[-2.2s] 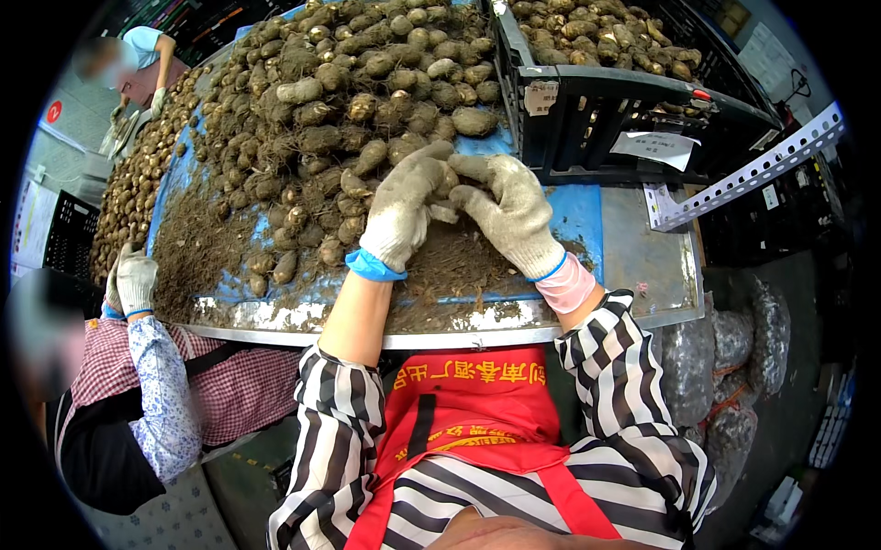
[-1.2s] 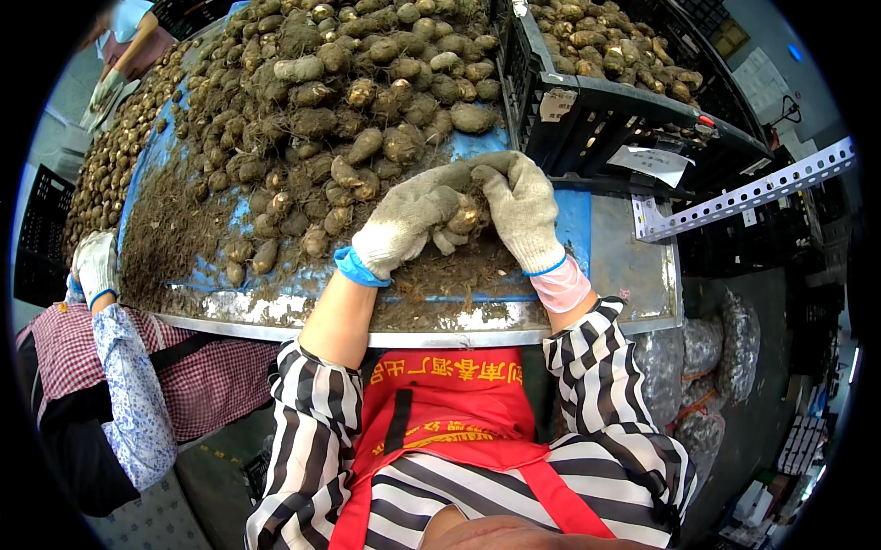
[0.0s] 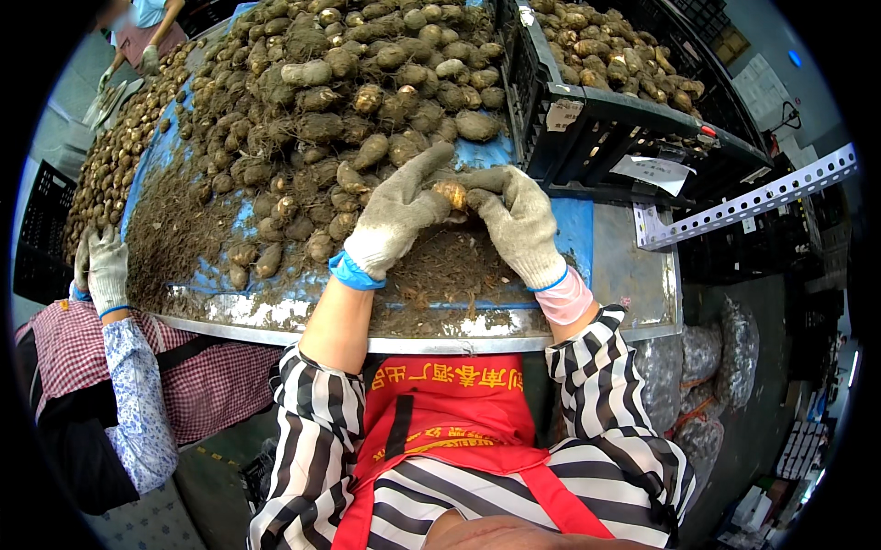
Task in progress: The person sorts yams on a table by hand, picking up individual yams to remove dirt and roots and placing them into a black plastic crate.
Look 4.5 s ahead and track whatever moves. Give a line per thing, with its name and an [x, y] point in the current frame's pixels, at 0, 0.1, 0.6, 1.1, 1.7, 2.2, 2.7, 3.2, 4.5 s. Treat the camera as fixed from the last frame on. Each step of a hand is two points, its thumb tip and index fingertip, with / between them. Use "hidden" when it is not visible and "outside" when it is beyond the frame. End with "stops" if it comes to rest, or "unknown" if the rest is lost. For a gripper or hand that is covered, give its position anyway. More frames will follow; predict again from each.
left hand: [447, 197]/[442, 151] [450, 202]/[449, 150] [450, 191]/[443, 160] [453, 193]/[454, 160] [456, 203]/[452, 173] [450, 190]/[444, 157] [458, 201]/[442, 150] [445, 213]/[433, 153] [436, 188]/[452, 160]
right hand: [473, 193]/[468, 179] [480, 188]/[474, 175] [469, 191]/[464, 176] [480, 186]/[474, 171] [476, 189]/[472, 181] [462, 197]/[463, 181] [465, 194]/[457, 178] [458, 194]/[450, 180] [468, 193]/[464, 177]

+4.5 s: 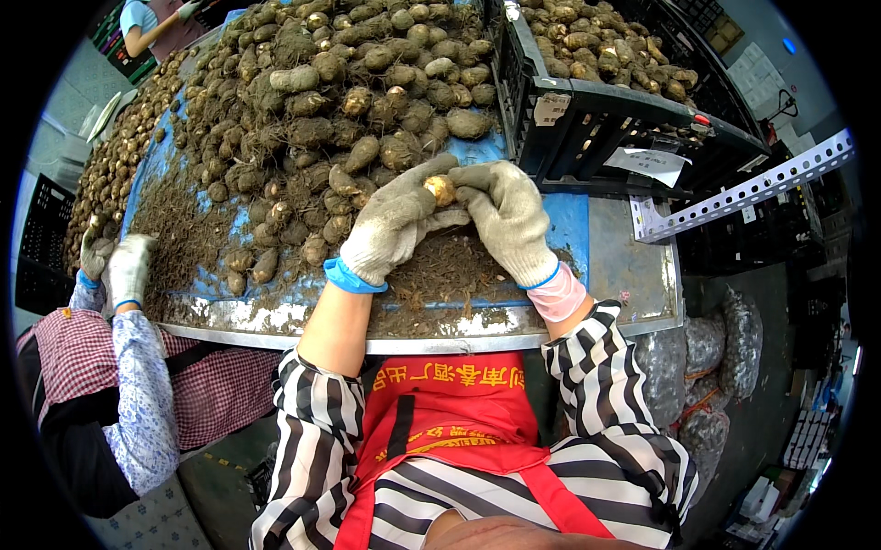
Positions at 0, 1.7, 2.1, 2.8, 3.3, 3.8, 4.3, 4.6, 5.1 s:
oblong brown yam: [266, 267] [266, 267] [264, 266] [359, 236] [445, 168] [447, 191] [438, 182] [444, 182] [443, 192]
left hand: [429, 188]/[446, 159] [133, 215]/[118, 175] [264, 269]/[254, 247] [350, 243]/[352, 205] [444, 185]/[437, 148] [445, 201]/[435, 165] [430, 196]/[430, 152] [434, 195]/[432, 159] [441, 199]/[442, 164]
right hand: [462, 192]/[458, 176] [460, 196]/[455, 188] [454, 205]/[447, 195] [442, 212]/[433, 181] [461, 184]/[456, 164] [460, 193]/[459, 177] [457, 188]/[456, 165] [459, 188]/[454, 175] [477, 182]/[469, 169]

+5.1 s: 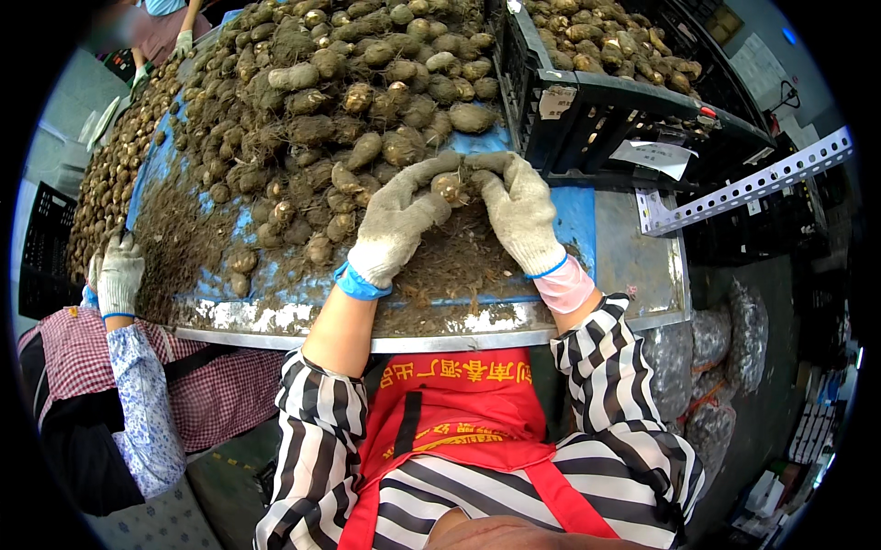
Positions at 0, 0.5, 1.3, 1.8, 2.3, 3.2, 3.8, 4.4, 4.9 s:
oblong brown yam: [449, 187] [433, 174] [442, 177] [435, 170] [449, 177] [454, 182] [459, 188] [444, 188] [445, 180]
left hand: [446, 195]/[447, 159] [430, 180]/[438, 152] [435, 181]/[443, 153] [413, 172]/[436, 147] [448, 197]/[446, 155] [448, 197]/[447, 160] [457, 211]/[452, 167] [447, 210]/[437, 145] [441, 208]/[440, 149]
right hand: [483, 177]/[475, 164] [471, 186]/[468, 173] [467, 184]/[465, 167] [473, 182]/[471, 167] [470, 183]/[463, 170] [487, 171]/[471, 173] [476, 179]/[468, 176] [449, 195]/[450, 180] [474, 175]/[469, 161]

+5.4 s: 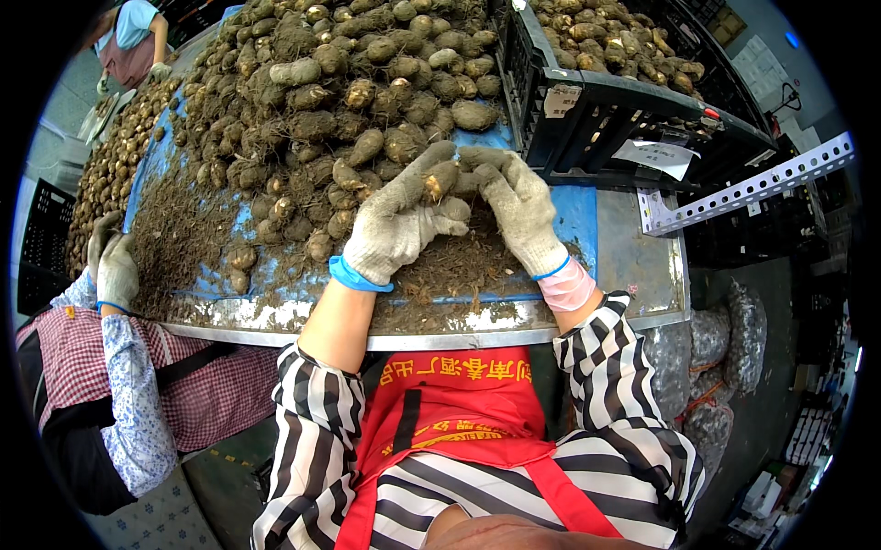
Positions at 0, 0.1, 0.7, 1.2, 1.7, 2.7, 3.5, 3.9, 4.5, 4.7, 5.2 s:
oblong brown yam: [439, 181] [442, 188] [472, 203] [461, 197] [448, 182] [450, 193] [448, 183] [463, 194] [455, 191] [463, 206] [455, 178]
left hand: [412, 172]/[450, 148] [413, 181]/[450, 152] [479, 196]/[493, 175] [454, 202]/[476, 182] [420, 173]/[461, 167] [428, 177]/[466, 184] [417, 174]/[461, 179] [464, 203]/[471, 185] [452, 185]/[457, 177] [479, 218]/[469, 189] [441, 191]/[451, 164]
right hand: [477, 174]/[468, 157] [461, 183]/[452, 162] [490, 167]/[473, 161] [468, 184]/[462, 172] [482, 169]/[466, 158] [464, 186]/[455, 167] [460, 190]/[450, 158] [475, 181]/[466, 170] [463, 186]/[452, 162] [471, 184]/[463, 176] [477, 173]/[464, 158]

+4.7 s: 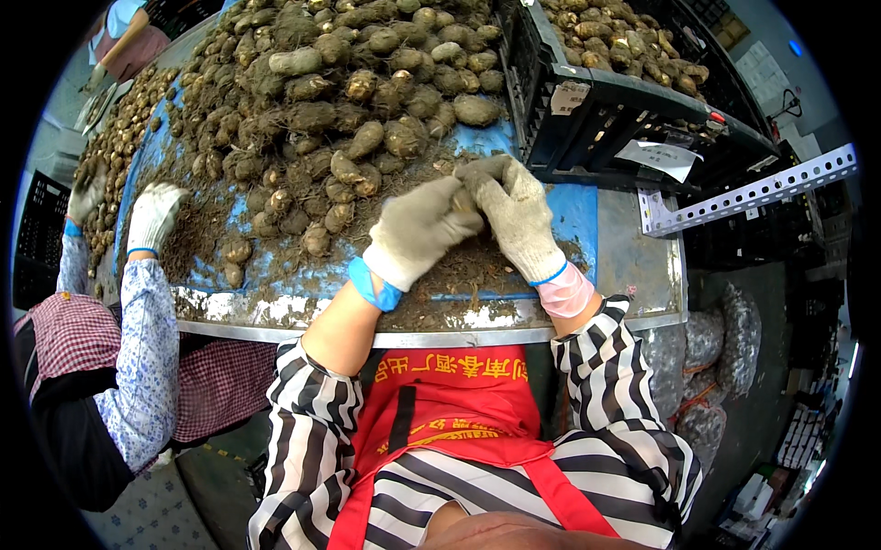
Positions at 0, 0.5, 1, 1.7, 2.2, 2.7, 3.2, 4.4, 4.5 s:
oblong brown yam: [464, 201] [456, 172] [459, 188] [421, 183] hidden hidden hidden hidden hidden
round brown yam: [237, 250] [237, 250] [237, 250] [237, 250] [237, 250] [240, 250] [363, 204] [469, 168] [469, 169]
left hand: [480, 214]/[470, 184] [442, 185]/[452, 158] [461, 206]/[450, 157] [393, 167]/[436, 155] unknown
right hand: [472, 179]/[464, 170] [479, 168]/[466, 152] [472, 186]/[466, 172] [467, 187]/[465, 173] [463, 193]/[453, 183] [452, 199]/[437, 184] [462, 199]/[433, 183] [497, 164]/[486, 158] [495, 164]/[484, 159]

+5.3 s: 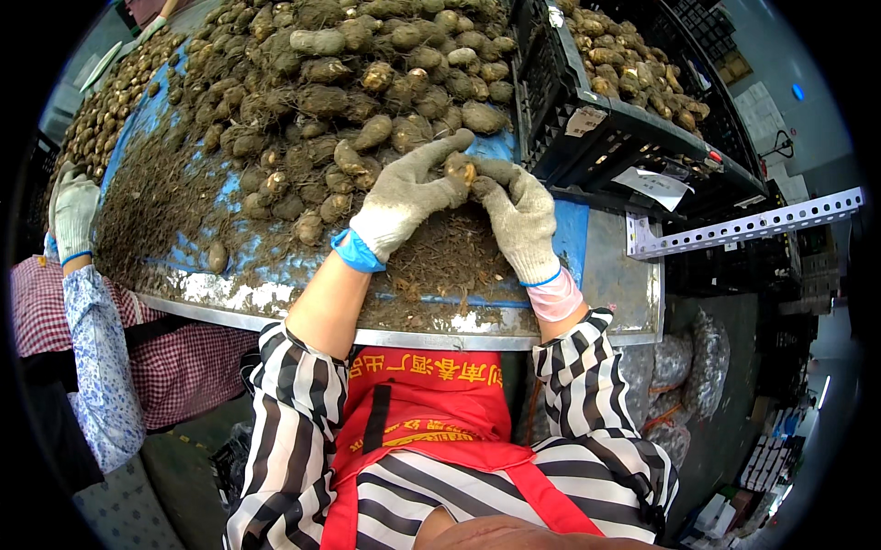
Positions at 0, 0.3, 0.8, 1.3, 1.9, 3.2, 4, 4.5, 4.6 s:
round brown yam: [460, 172] [469, 183] [467, 192] [460, 167] [460, 170] [463, 180] [463, 187] [456, 181] [460, 169]
left hand: [462, 183]/[458, 139] [472, 185]/[470, 145] [465, 213]/[478, 159] [459, 183]/[463, 134] [450, 165]/[477, 141] [463, 176]/[465, 165] [467, 185]/[469, 153] [460, 186]/[464, 149] [449, 171]/[464, 137]

